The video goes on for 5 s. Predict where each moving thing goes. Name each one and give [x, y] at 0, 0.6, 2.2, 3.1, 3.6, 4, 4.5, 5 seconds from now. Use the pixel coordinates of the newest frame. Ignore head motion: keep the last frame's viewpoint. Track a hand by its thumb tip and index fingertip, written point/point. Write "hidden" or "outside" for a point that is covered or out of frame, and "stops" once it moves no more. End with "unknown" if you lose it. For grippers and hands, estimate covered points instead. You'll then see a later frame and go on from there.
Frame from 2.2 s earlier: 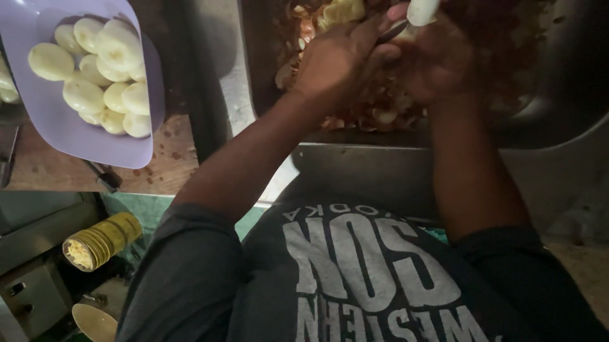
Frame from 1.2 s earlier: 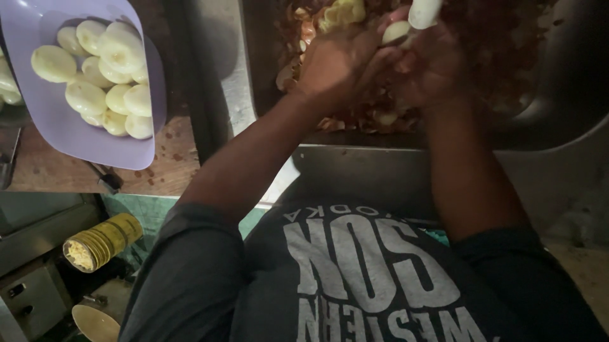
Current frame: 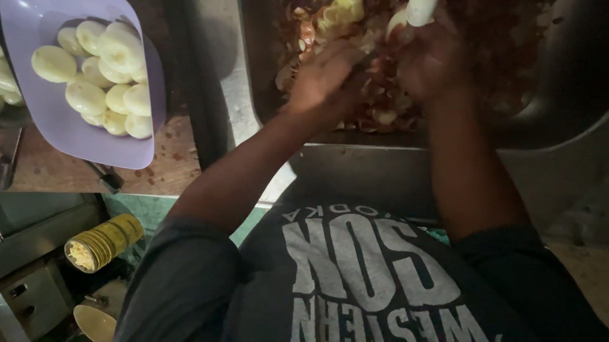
small paring knife: [362, 63] [370, 43] hidden [390, 33] [390, 28] [391, 24] [387, 31] [384, 38]
small pale onion: [400, 26] [403, 43] [70, 48] [71, 55] stops
onion with reddish-brown skin patches: hidden hidden hidden [414, 42] [410, 38] [407, 30] [389, 22] [399, 38]
left hand: [366, 70]/[366, 54] [370, 59]/[355, 54] [31, 28]/[38, 53] [396, 53]/[381, 37] [410, 59]/[390, 35] [397, 29]/[403, 16] [396, 114]/[385, 90] [391, 57]/[384, 26]
right hand: [406, 29]/[412, 10] [399, 43]/[393, 43] [422, 36]/[427, 15] [431, 13]/[419, 35] [425, 18]/[406, 21] [408, 32]/[390, 14] [399, 18]/[398, 16] [417, 16]/[401, 9]

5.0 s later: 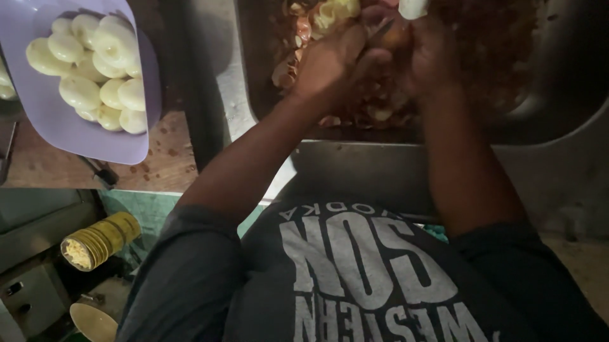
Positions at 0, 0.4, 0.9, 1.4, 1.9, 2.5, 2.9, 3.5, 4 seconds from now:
small paring knife: [380, 33] [383, 31] hidden hidden hidden hidden [362, 43] [381, 19] [371, 8]
onion with reddish-brown skin patches: [395, 34] [395, 34] [397, 30] [386, 23] [385, 22] [390, 25] [385, 17] [387, 11] [390, 22]
left hand: [386, 52]/[380, 21] [394, 56]/[366, 33] [404, 54]/[376, 37] [395, 41]/[364, 38] [379, 61]/[359, 37] [385, 80]/[367, 92] [377, 66]/[360, 31] [378, 38]/[368, 9] [366, 23]/[350, 40]
right hand: [412, 12]/[397, 4] [406, 16]/[394, 22] [414, 12]/[396, 10] [402, 18]/[388, 8] [406, 23]/[394, 13] [380, 45]/[386, 12] [404, 16]/[387, 15] [405, 19]/[386, 24] [408, 28]/[394, 21]

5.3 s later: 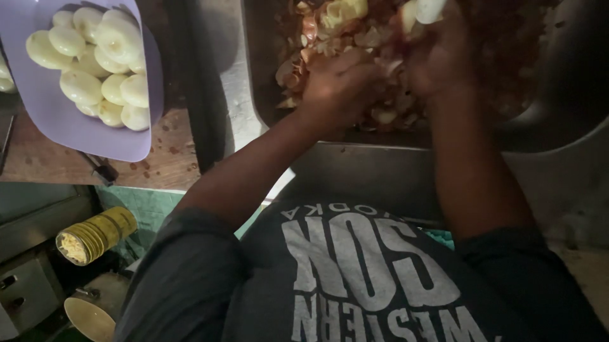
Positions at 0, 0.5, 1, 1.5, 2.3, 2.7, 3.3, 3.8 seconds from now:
small paring knife: hidden [381, 40] hidden hidden [377, 36] [373, 38] [368, 41] hidden
onion with reddish-brown skin patches: [409, 19] [400, 43] [395, 41] [396, 27] [392, 36] [398, 27] [397, 37] [391, 35]
left hand: [384, 78]/[382, 70] [385, 56]/[377, 5] [391, 63]/[377, 57] [372, 78]/[358, 55] [377, 54]/[363, 46] [385, 99]/[379, 73] [369, 54]/[360, 31] [387, 55]/[374, 34]
right hand: [434, 7]/[408, 19] [414, 30]/[386, 24] [406, 23]/[390, 23] [404, 29]/[406, 14] [401, 35]/[389, 20] [419, 13]/[413, 5] [410, 29]/[389, 11] [406, 24]/[384, 24]

